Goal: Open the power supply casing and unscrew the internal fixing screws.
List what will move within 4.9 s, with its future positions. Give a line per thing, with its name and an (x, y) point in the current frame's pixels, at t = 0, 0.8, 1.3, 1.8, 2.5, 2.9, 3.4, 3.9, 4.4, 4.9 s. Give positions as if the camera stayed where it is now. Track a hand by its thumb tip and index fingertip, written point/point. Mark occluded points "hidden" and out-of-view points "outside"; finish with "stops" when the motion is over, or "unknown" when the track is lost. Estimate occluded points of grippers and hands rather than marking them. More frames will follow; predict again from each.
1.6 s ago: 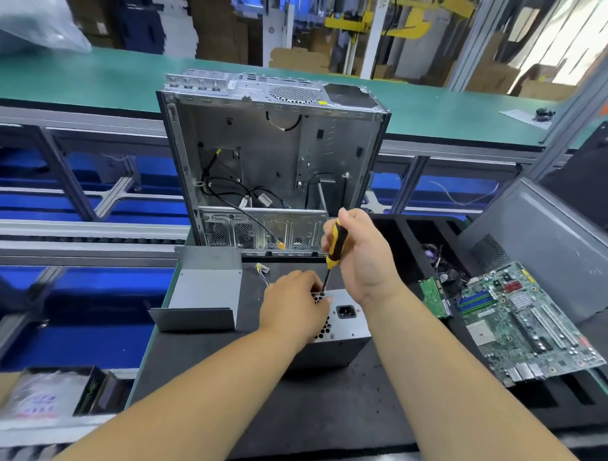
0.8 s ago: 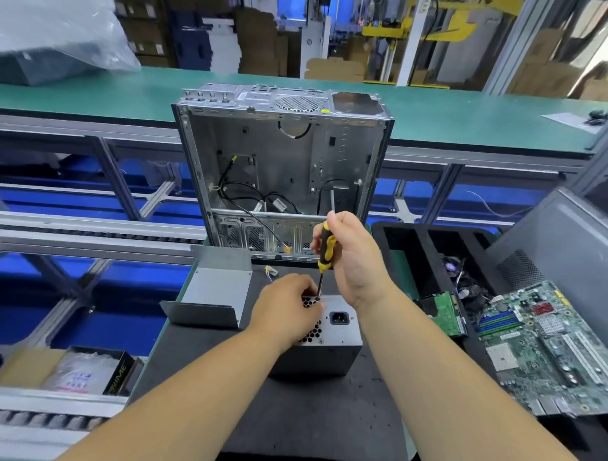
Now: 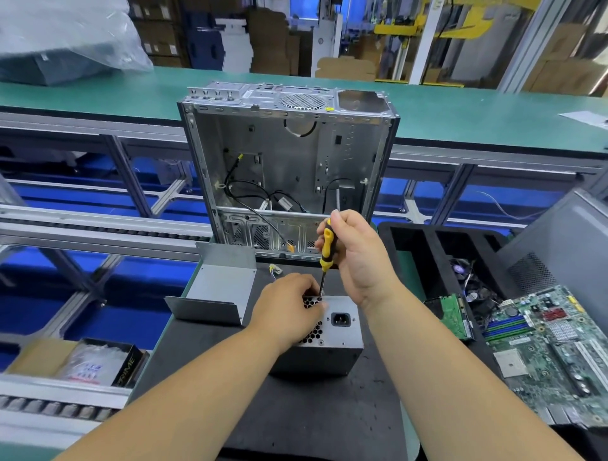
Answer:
right hand: (330, 215)/(323, 230) (337, 209)/(323, 226) (328, 217)/(325, 231) (340, 205)/(315, 232) (344, 206)/(311, 229) (337, 210)/(317, 230) (338, 210)/(332, 228) (354, 210)/(319, 226) (332, 212)/(319, 229) (345, 205)/(320, 229)

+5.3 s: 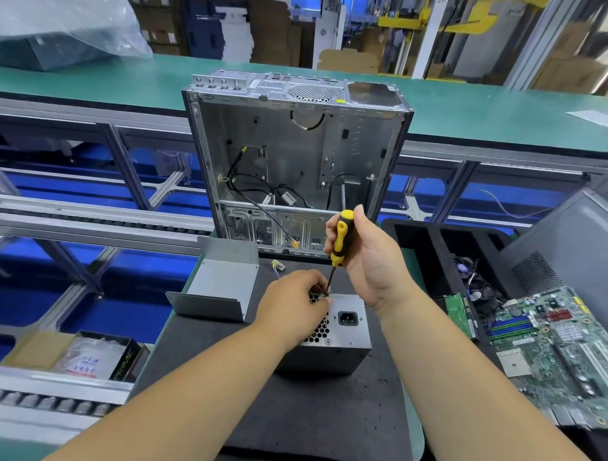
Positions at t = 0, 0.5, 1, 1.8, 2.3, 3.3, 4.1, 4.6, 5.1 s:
yellow and black screwdriver: (339, 250) (349, 249) (352, 237) (398, 253) (385, 279) (398, 250) (347, 315) (344, 332) (331, 322)
small silver screw: (326, 296) (329, 294) (327, 283) (370, 255) hidden hidden hidden hidden hidden
left hand: (328, 296)/(326, 290) (331, 293)/(326, 294) (331, 283)/(323, 284) (371, 250)/(373, 240) (352, 266)/(360, 259) (327, 290)/(336, 282) (330, 359)/(328, 341) (333, 354)/(327, 347) (334, 353)/(326, 349)
right hand: (354, 206)/(327, 227) (337, 227)/(346, 242) (352, 221)/(358, 212) (370, 257)/(373, 255) (384, 287)/(382, 286) (385, 235)/(381, 237) (346, 287)/(334, 288) (346, 310)/(330, 307) (339, 271)/(322, 294)

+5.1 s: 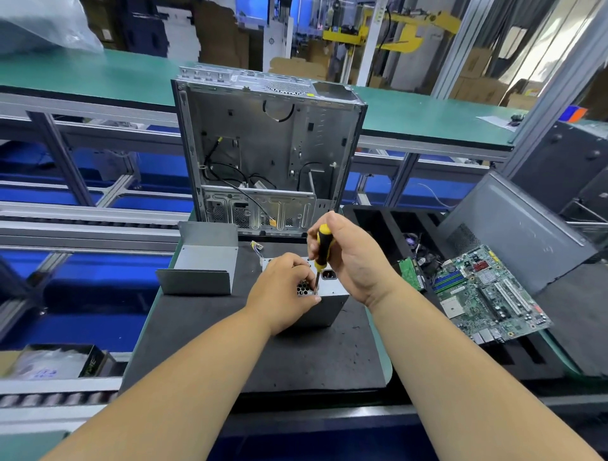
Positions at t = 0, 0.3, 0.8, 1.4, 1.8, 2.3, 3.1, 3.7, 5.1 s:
yellow and black screwdriver: (322, 256) (326, 253) (331, 251) (330, 249) stops
right hand: (326, 216)/(314, 235) (334, 205)/(318, 238) (330, 208)/(329, 227) (335, 207)/(330, 224) (339, 206)/(323, 221) (333, 208)/(330, 225) (336, 203)/(319, 216) stops

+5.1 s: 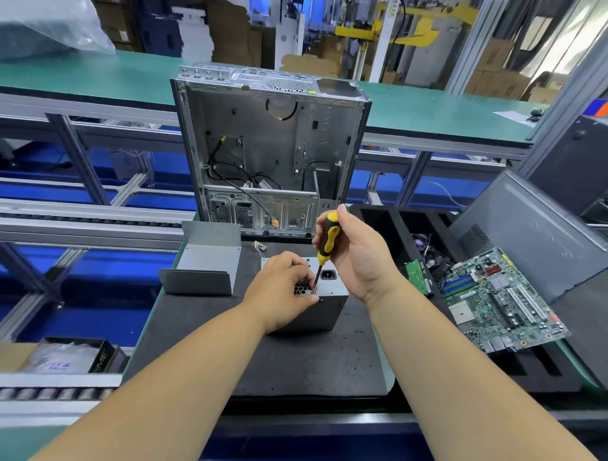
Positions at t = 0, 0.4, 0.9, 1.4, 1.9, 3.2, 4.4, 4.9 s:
right hand: (337, 208)/(316, 223) (347, 207)/(321, 224) (315, 234)/(323, 222) (317, 239)/(317, 221) (330, 237)/(327, 220) (330, 232)/(321, 212) (334, 240)/(323, 215) (334, 241)/(330, 210)

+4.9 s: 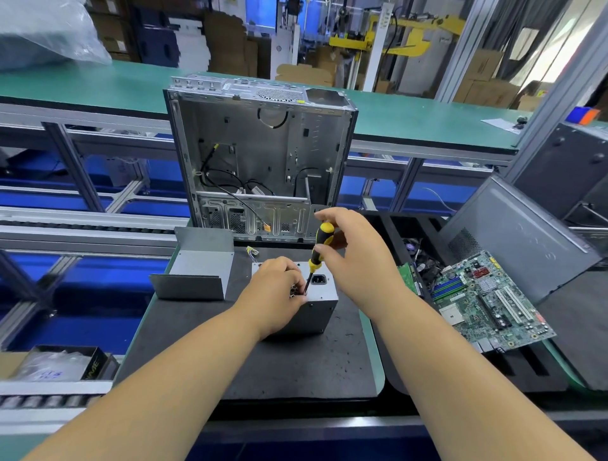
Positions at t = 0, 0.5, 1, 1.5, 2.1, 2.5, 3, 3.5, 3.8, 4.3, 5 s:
yellow and black screwdriver: (318, 254) (328, 250) (371, 224) (360, 241) (346, 259) (337, 263) (324, 225) (279, 214) (269, 221) stops
small silver screw: (304, 294) (304, 287) (321, 266) (337, 244) hidden hidden hidden hidden hidden hidden hidden
left hand: (307, 295)/(304, 294) (307, 288)/(304, 287) (307, 255)/(309, 261) (336, 243)/(334, 237) (312, 239)/(317, 231) (291, 246)/(297, 240) (267, 253)/(272, 246) (268, 272)/(262, 261) (267, 271)/(263, 261) (264, 269)/(261, 260) (274, 253)/(256, 261)
right hand: (320, 244)/(316, 214) (331, 241)/(332, 246) (368, 217)/(361, 212) (338, 248)/(342, 244) (346, 262)/(349, 264) (339, 269)/(343, 269) (319, 229)/(321, 228) (280, 205)/(283, 207) (266, 212)/(268, 212) (264, 214)/(254, 186) (264, 197)/(259, 191)

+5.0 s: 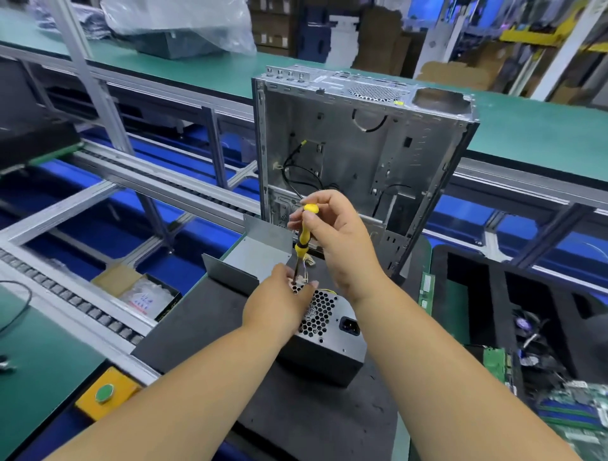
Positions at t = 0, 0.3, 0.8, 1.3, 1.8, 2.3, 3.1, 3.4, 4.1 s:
left hand: (312, 277)/(292, 278) (300, 274)/(290, 273) stops
right hand: (306, 214)/(302, 206) (314, 200)/(303, 206) (304, 200)/(292, 212) (297, 196)/(295, 210) (304, 190)/(280, 215) (300, 197)/(295, 211) (304, 200)/(291, 213) (312, 196)/(295, 212) (312, 201)/(299, 215)

